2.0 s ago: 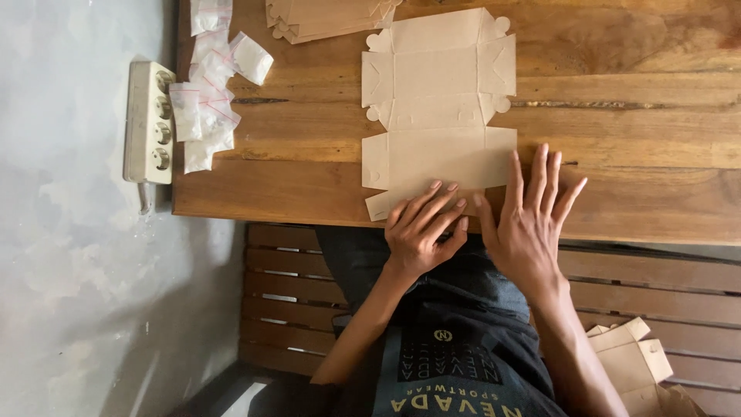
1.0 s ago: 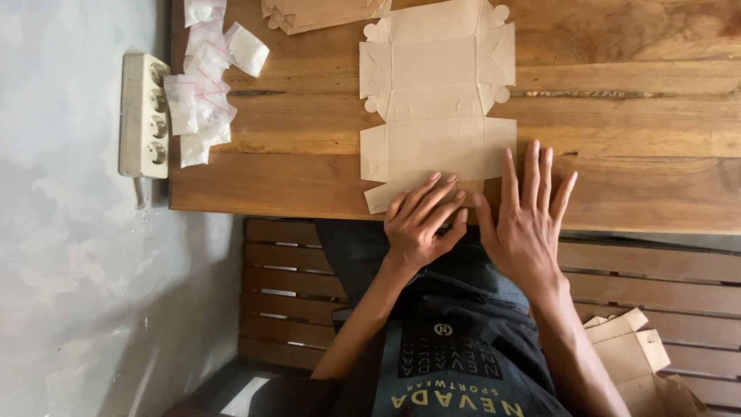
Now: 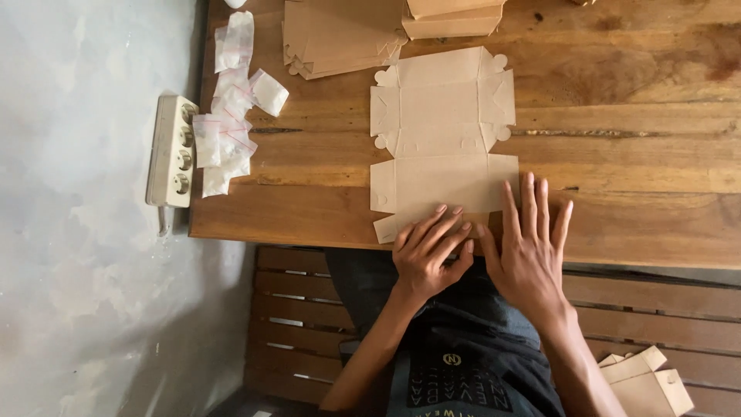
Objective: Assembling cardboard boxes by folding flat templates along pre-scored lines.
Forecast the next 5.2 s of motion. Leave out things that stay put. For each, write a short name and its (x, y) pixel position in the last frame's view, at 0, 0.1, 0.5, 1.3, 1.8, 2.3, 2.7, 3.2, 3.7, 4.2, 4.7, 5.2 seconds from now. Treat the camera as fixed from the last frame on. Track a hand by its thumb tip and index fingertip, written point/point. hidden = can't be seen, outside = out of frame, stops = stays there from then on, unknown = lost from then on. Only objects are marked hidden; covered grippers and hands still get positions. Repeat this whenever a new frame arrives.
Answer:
left hand: (473, 241)/(473, 228) (472, 241)/(471, 227) (471, 237)/(471, 226) (399, 239)/(378, 221) (405, 233)/(398, 209) (400, 212)/(372, 177) (406, 213)/(378, 182) (406, 211)/(375, 177) (406, 229)/(378, 192) (407, 197)/(374, 164) (409, 230)/(375, 192) (409, 209)/(377, 172)
right hand: (478, 228)/(504, 185) (479, 234)/(506, 193) (478, 203)/(504, 156) (477, 238)/(465, 175) (422, 219)/(452, 174) (415, 219)/(446, 173) stops

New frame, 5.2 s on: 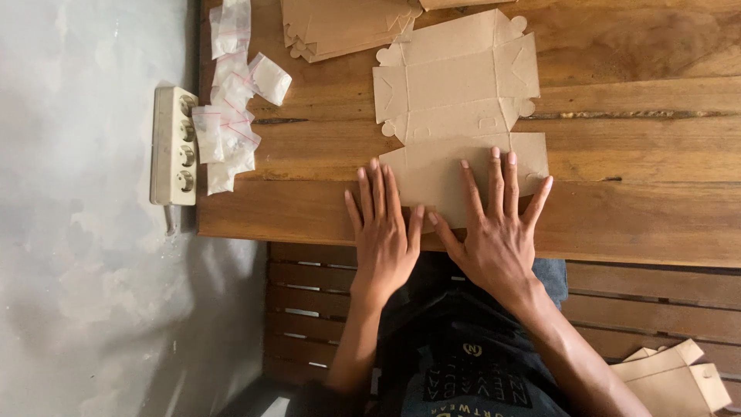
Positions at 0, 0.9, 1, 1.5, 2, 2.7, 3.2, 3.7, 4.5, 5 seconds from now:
left hand: (423, 207)/(387, 167) (419, 233)/(387, 192) (419, 232)/(386, 191) (417, 178)/(385, 138) (425, 223)/(396, 177) (416, 228)/(421, 215) (413, 200)/(403, 198) (445, 205)/(428, 177) (517, 226)/(508, 189) (518, 226)/(508, 192)
right hand: (431, 218)/(463, 162) (431, 218)/(462, 164) (432, 218)/(463, 165) (430, 214)/(465, 157) (434, 216)/(473, 158) (562, 235)/(517, 209) (525, 197)/(543, 194) (505, 208)/(509, 190) (516, 181)/(550, 133) (510, 175)/(544, 122)

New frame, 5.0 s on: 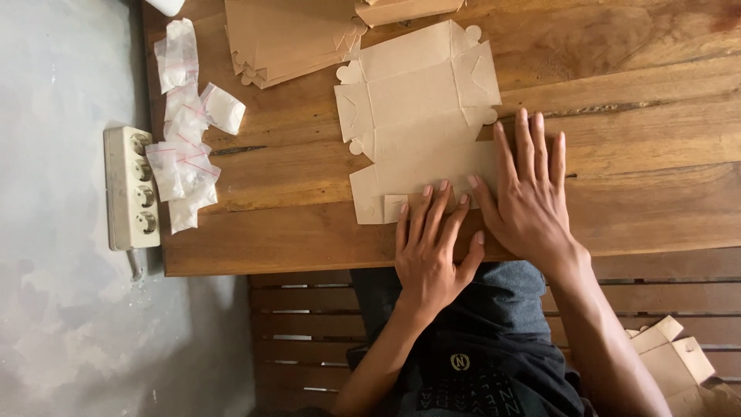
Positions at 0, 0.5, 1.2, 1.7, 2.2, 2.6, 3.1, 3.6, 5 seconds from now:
right hand: (471, 181)/(497, 126) (474, 199)/(504, 145) (471, 203)/(498, 147) (476, 207)/(501, 153) (471, 182)/(498, 126) (483, 213)/(505, 156) (461, 157)/(495, 103) (478, 208)/(510, 151) (482, 213)/(511, 159)

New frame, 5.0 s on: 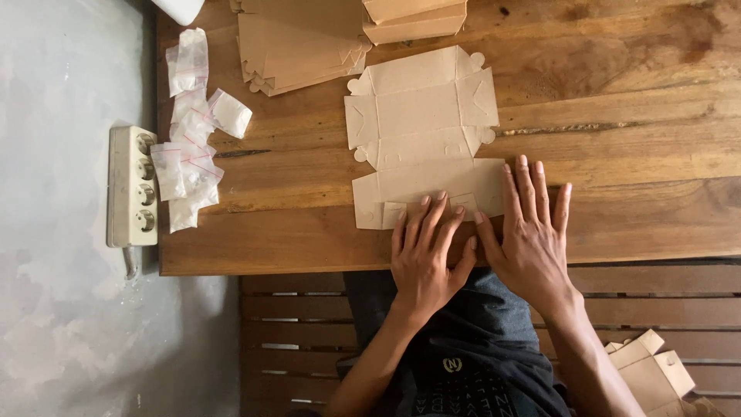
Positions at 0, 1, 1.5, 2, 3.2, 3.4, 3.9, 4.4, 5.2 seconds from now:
left hand: (474, 237)/(465, 209) (472, 237)/(463, 209) (474, 238)/(461, 210) (474, 240)/(463, 213) (472, 240)/(461, 214) (464, 242)/(443, 206) (387, 236)/(351, 201) (364, 243)/(361, 209) (386, 196)/(335, 165)
right hand: (475, 218)/(503, 169) (470, 221)/(497, 172) (461, 178)/(491, 128) (471, 217)/(499, 168) (466, 213)/(492, 164) (465, 197)/(491, 150) (417, 228)/(408, 189) (409, 239)/(392, 212) (410, 235)/(392, 210)

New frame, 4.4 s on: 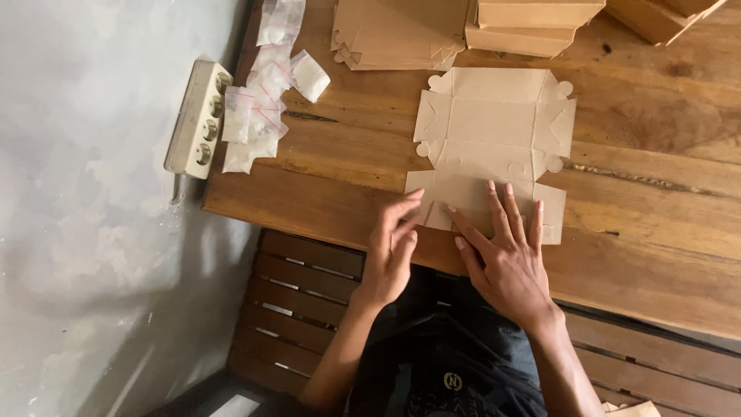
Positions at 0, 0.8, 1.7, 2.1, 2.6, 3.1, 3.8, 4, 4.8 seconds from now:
left hand: (414, 233)/(420, 199) (446, 195)/(403, 152) (433, 226)/(407, 182) (439, 209)/(409, 167) (443, 203)/(415, 161) (444, 215)/(413, 171) (445, 208)/(415, 166) (441, 221)/(411, 179) (447, 197)/(417, 158)

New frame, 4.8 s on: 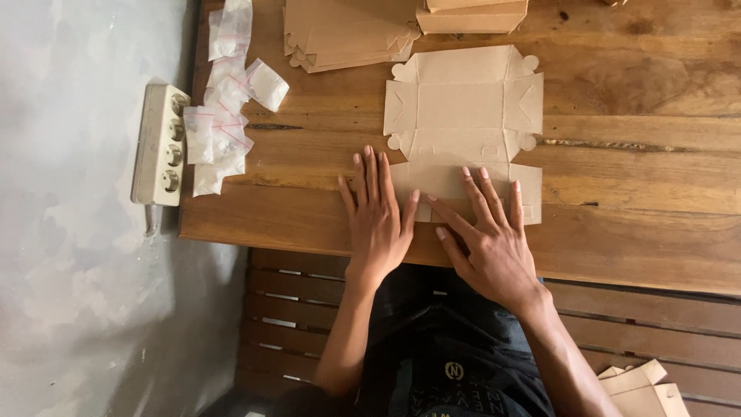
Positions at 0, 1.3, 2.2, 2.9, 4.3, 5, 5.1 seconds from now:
flat brown cardboard box template: (460, 152) (460, 151) (461, 151) (461, 152) (454, 155) (450, 107) (450, 107)
left hand: (418, 191)/(383, 155) (419, 197)/(378, 157) (396, 229)/(413, 244) (433, 229)/(422, 197) (436, 77)/(432, 60) (481, 129)/(471, 107) (492, 170)/(487, 94)
right hand: (438, 231)/(428, 202) (438, 232)/(427, 201) (527, 229)/(524, 193) (531, 212)/(548, 184) (519, 202)/(539, 164) (515, 183)/(535, 135) (519, 184)/(529, 137)

